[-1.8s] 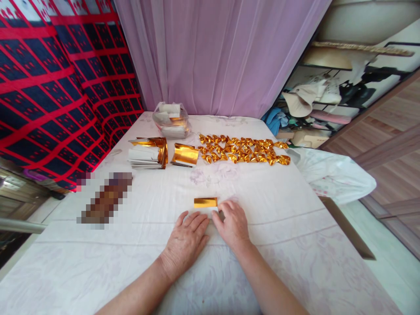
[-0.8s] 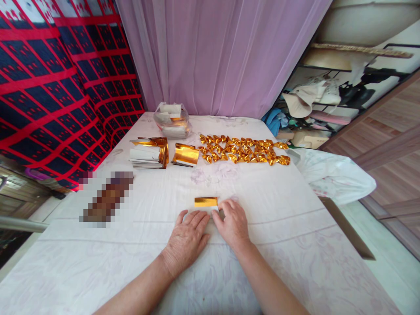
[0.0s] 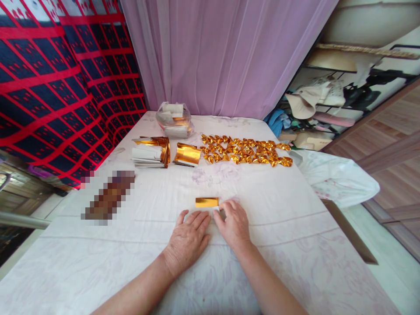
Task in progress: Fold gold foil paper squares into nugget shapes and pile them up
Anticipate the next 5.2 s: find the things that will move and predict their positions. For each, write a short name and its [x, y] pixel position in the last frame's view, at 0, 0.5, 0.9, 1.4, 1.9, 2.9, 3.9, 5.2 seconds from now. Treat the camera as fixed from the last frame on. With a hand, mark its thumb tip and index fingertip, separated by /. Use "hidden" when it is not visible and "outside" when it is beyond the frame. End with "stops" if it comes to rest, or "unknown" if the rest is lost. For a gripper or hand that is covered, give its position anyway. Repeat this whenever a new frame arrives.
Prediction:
left hand: [209, 233]/[212, 218] [209, 233]/[212, 218] [210, 233]/[211, 218] [210, 233]/[211, 218] [209, 232]/[212, 218] [209, 232]/[211, 218] [207, 232]/[212, 220] [194, 232]/[199, 222]
right hand: [217, 210]/[218, 211] [217, 207]/[218, 211] [218, 207]/[219, 211] [219, 208]/[218, 209] [215, 215]/[215, 215] [225, 214]/[217, 214] [218, 215]/[214, 217] [218, 216]/[214, 217]

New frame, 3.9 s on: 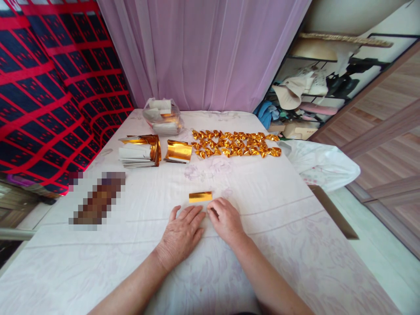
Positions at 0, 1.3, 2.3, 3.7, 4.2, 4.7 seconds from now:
left hand: [202, 226]/[206, 215] [189, 228]/[193, 217] [194, 227]/[197, 214] [192, 211]/[191, 203] [191, 211]/[193, 205] [192, 212]/[193, 210]
right hand: [212, 209]/[208, 212] [212, 210]/[208, 211] [215, 209]/[217, 211] [217, 208]/[217, 211] [221, 204]/[215, 199] [219, 202]/[214, 197]

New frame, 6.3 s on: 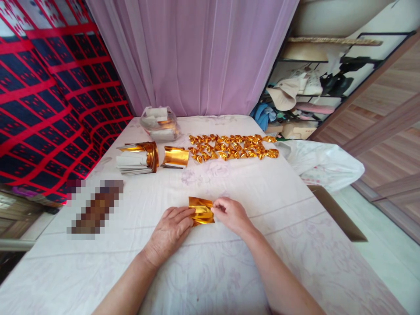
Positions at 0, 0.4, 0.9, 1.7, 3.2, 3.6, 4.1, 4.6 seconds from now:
gold foil paper square: [202, 211] [205, 211] [201, 207] [191, 199] [199, 207] [201, 213] stops
left hand: [192, 224]/[192, 226] [192, 227]/[193, 228] [195, 222]/[196, 211] [194, 215]/[196, 209] [197, 223]/[200, 218] [197, 226]/[200, 218] [195, 236]/[195, 224] [194, 228]/[195, 224]
right hand: [214, 209]/[213, 211] [215, 204]/[215, 207] [211, 204]/[213, 208] [199, 214]/[191, 212] [210, 210]/[210, 210] [212, 207]/[210, 208] [212, 219]/[204, 214] [210, 231]/[202, 218]

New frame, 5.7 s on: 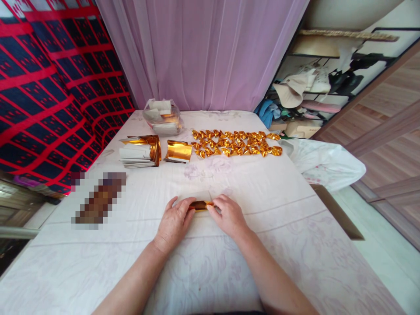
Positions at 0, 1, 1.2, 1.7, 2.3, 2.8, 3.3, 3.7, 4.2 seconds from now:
left hand: [192, 210]/[196, 200] [207, 228]/[205, 212] [210, 231]/[205, 212] [210, 232]/[206, 211] [209, 230]/[205, 212] [209, 231]/[204, 211] [203, 234]/[201, 214] [192, 234]/[194, 216] [187, 231]/[191, 217]
right hand: [209, 205]/[211, 212] [209, 204]/[211, 209] [210, 204]/[211, 209] [210, 204]/[211, 208] [211, 205]/[210, 199] [208, 207]/[209, 205] stops

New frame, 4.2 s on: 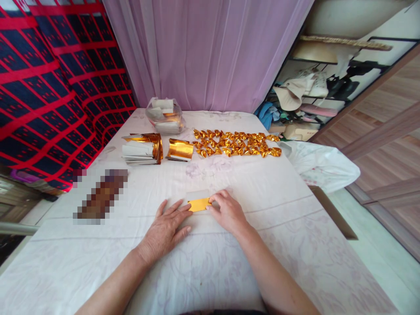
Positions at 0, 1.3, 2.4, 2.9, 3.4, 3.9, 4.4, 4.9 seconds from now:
left hand: [189, 227]/[193, 215] [191, 219]/[196, 210] [198, 213]/[200, 207] [195, 209]/[196, 210] stops
right hand: [210, 207]/[209, 204] [217, 206]/[211, 203] [204, 212]/[200, 214] [206, 209]/[204, 211] [206, 206]/[206, 210] stops

